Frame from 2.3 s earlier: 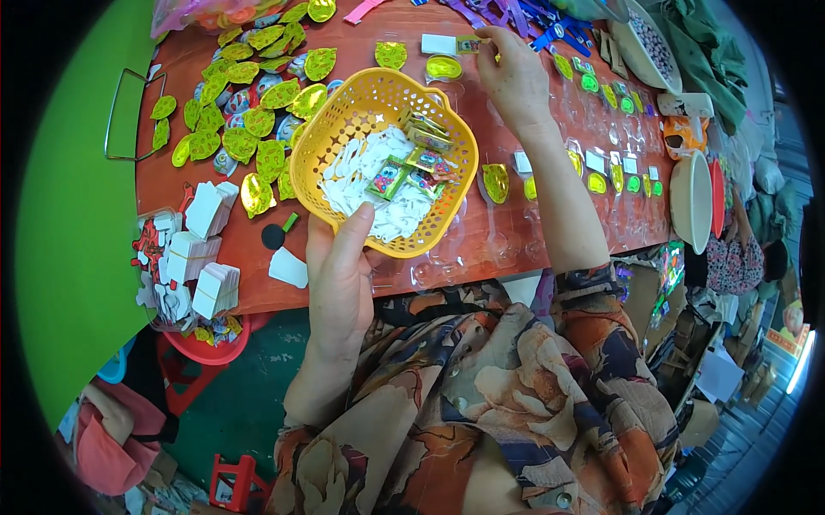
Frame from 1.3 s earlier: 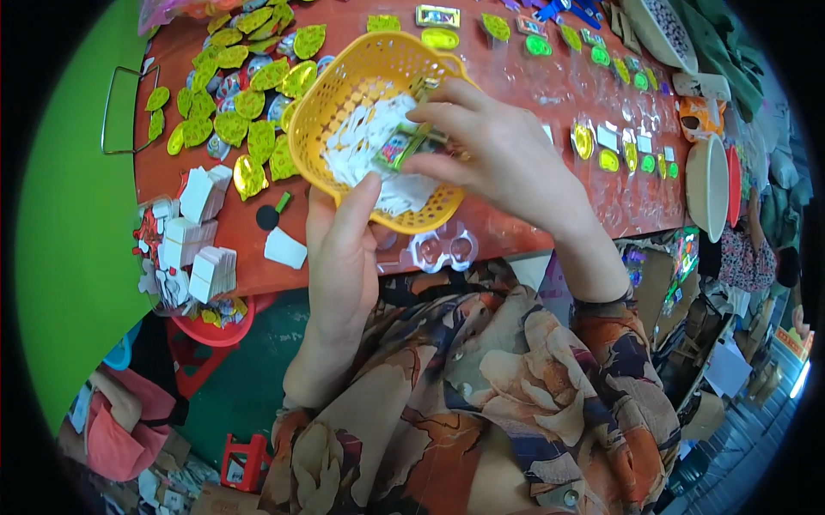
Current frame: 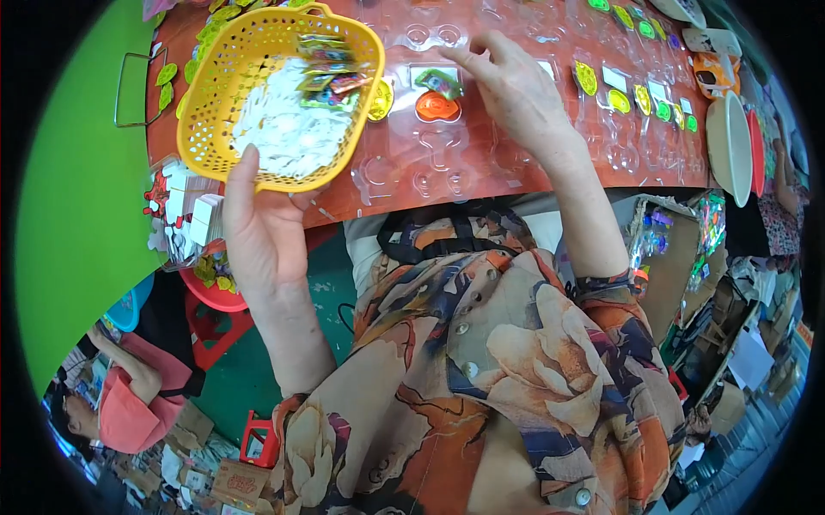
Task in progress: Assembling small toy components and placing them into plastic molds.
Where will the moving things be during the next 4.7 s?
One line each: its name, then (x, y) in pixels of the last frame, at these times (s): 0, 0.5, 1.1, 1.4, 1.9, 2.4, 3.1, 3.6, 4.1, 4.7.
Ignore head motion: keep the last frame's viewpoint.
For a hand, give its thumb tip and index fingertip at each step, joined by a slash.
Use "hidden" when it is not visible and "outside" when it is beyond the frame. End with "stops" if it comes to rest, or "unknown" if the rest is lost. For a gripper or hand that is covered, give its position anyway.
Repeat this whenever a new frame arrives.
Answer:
yellow plastic basket: (280, 98) (309, 97) (405, 95) (385, 90) (443, 92) (503, 93) (525, 85) (538, 92) (563, 85) (569, 87)
gold foil packet: hidden hidden (461, 66) (557, 60) (536, 71) stops
gold foil packet: hidden hidden hidden hidden hidden (621, 105) (628, 81) (609, 78) stops
left hand: (244, 155)/(248, 127) (278, 147)/(277, 119) (383, 138)/(369, 102) (353, 135)/(340, 105) (412, 127)/(397, 95) (471, 121)/(452, 92) (503, 111)/(476, 84) (516, 111)/(493, 89) (542, 107)/(518, 84) (555, 109)/(525, 79)
right hand: (472, 76)/(448, 54) (452, 89)/(447, 73) (477, 106)/(482, 101) (559, 76)/(559, 62) (538, 109)/(540, 88) (636, 117)/(635, 111) (646, 89)/(645, 86) (625, 83)/(631, 77) (632, 91)/(634, 86) (677, 112)/(677, 104)

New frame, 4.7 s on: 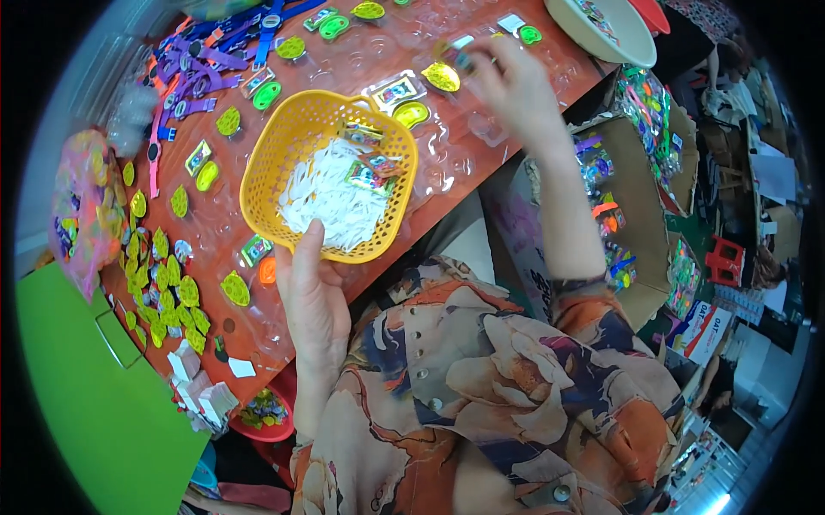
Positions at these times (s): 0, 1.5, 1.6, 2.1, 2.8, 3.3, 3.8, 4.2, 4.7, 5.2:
yellow plastic basket: (329, 176) (375, 139) (375, 139) (351, 156) (451, 97) (561, 80) (652, 32) (610, 17) (592, 20) (592, 20)
gold foil packet: (451, 54) (463, 48) stops
gold foil packet: hidden (494, 27) (494, 27) (509, 26) (515, 24) stops
left hand: (315, 226)/(298, 201) (359, 178)/(346, 159) (357, 178)/(344, 160) (332, 196)/(321, 180) (428, 129)/(411, 111) (524, 67)/(497, 74) (550, 116)/(524, 99) (380, 244)/(384, 223) (314, 307)/(297, 296) (304, 330)/(291, 325)
right hand: (472, 63)/(470, 52) (492, 55)/(490, 47) (514, 38)/(510, 31) (519, 13)/(516, 9) (501, 108)/(507, 82) (594, 109)/(606, 82) (679, 70)/(676, 59) (628, 32)/(645, 30) (611, 44)/(630, 34) (462, 210)/(448, 197)

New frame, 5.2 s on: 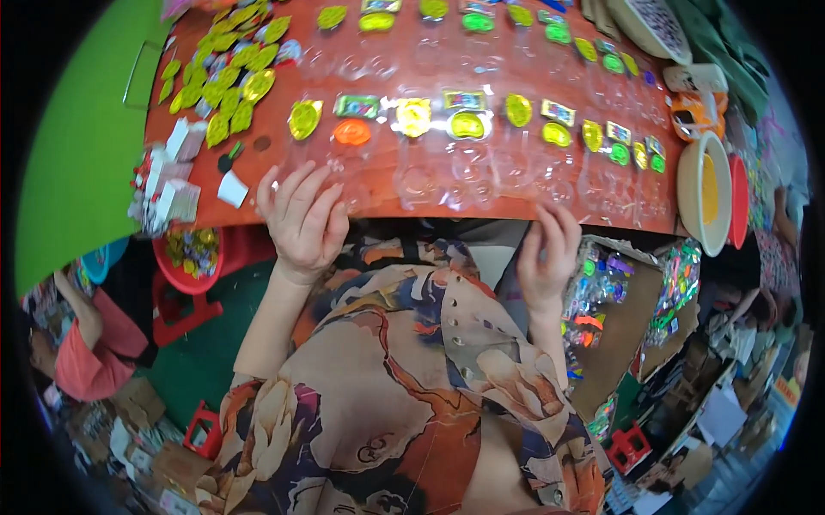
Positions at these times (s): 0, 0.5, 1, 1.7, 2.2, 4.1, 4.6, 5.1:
bunch of red and white cutouts: hidden hidden hidden (160, 182) (160, 180) (340, 137) (340, 141) (348, 147)
red and white T-shaped cutout: hidden hidden hidden hidden hidden (373, 125) (415, 125) (383, 154)
left hand: (339, 203)/(334, 189) (337, 219)/(320, 190) (143, 233)/(135, 229) (163, 186)/(156, 171) (166, 178)/(156, 177) (338, 133)/(351, 126) (334, 133)/(349, 125) (349, 141)/(363, 134)
right hand: (535, 225)/(540, 207) (366, 224)/(360, 195) (343, 209)/(318, 193) unknown

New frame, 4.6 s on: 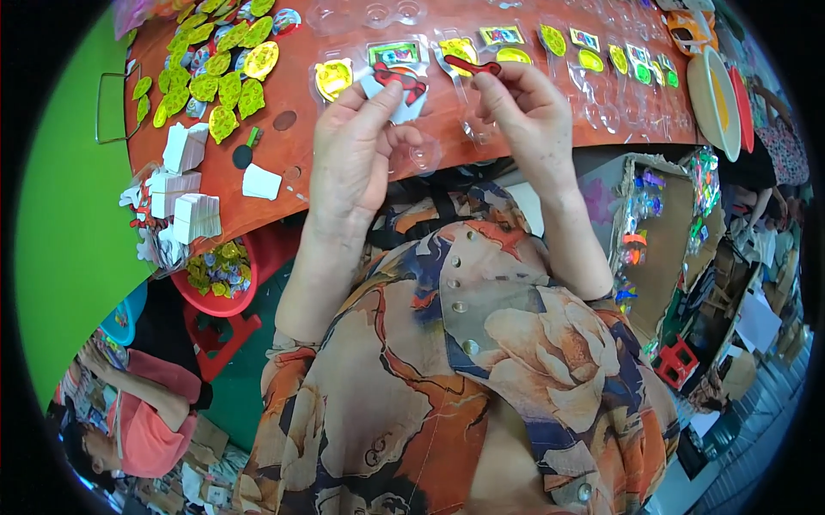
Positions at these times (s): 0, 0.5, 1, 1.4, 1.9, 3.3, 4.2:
bunch of red and white cutouts: (397, 93) (413, 95) (397, 108) (313, 118) (391, 123) (495, 137) (469, 122)
red and white T-shaped cutout: (472, 66) (450, 99) (433, 112) hidden hidden (389, 120) (389, 120)
red and white T-shaped cutout: hidden hidden hidden hidden (404, 108) (507, 123) (521, 92)
left hand: (391, 84)/(400, 75) (416, 88)/(424, 80) (369, 97)/(393, 86) (301, 111)/(309, 104) (393, 118)/(386, 108) (499, 131)/(503, 129) (469, 109)/(474, 117)
right hand: (477, 78)/(477, 79) (455, 112)/(451, 75) (449, 122)/(447, 106) (427, 138)/(425, 124) (429, 115)/(426, 100) (518, 150)/(523, 129) (527, 104)/(535, 100)

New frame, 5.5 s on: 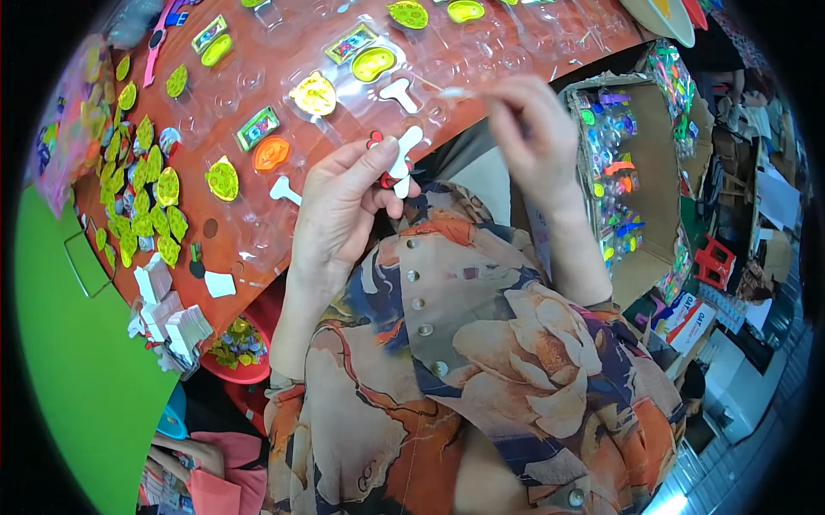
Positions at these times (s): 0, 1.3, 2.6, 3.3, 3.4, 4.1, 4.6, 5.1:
bunch of red and white cutouts: (396, 160) (445, 146) (507, 91) (494, 92) (498, 91) (514, 65) (512, 76) (511, 78)
red and white T-shaped cutout: (456, 93) (480, 41) stops
red and white T-shaped cutout: hidden (462, 120) (551, 20) stops
red and white T-shaped cutout: hidden hidden (514, 76) (613, 43) (628, 27) outside outside outside
left hand: (386, 139)/(398, 148) (443, 106)/(453, 129) (509, 40)/(519, 80) (498, 42)/(504, 83) (497, 39)/(503, 77) (509, 23)/(522, 52) (509, 38)/(520, 63) (508, 39)/(521, 64)
right hand: (494, 104)/(492, 92) (518, 124)/(517, 108) (548, 84)/(549, 68) (614, 55)/(614, 46) (630, 37)/(632, 28) (609, 5)/(606, 1) outside outside

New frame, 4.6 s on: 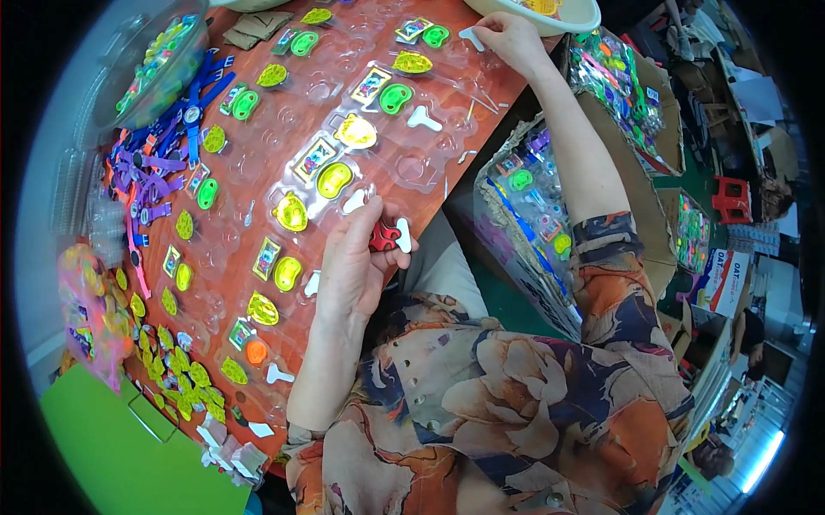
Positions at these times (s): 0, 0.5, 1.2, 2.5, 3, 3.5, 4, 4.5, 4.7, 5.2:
bunch of red and white cutouts: (391, 236) (391, 237) (388, 243) (345, 231) (342, 210) (328, 230) (314, 214) (299, 180) (309, 213) (294, 171)
red and white T-shaped cutout: (472, 37) (461, 45) hidden (457, 47) stops
red and white T-shaped cutout: hidden hidden hidden hidden (312, 184) (346, 57) (367, 6) (333, 20) (310, 31) (310, 31)
left hand: (372, 198)/(395, 213) (371, 199)/(396, 213) (365, 205)/(393, 218) (327, 186)/(348, 201) (320, 186)/(339, 185) (311, 196)/(330, 193) (303, 209)/(307, 192) (290, 172)/(299, 152) (303, 180)/(315, 164) (286, 173)/(292, 169)
right hand: (476, 29)/(478, 27) (466, 40)/(464, 37) (427, 31)/(415, 23) (346, 184)/(330, 173) (357, 167)/(356, 161) (375, 125)/(361, 113) (379, 5)/outside (317, 166)/(302, 155) (329, 172)/(322, 166) (305, 169)/(302, 160)

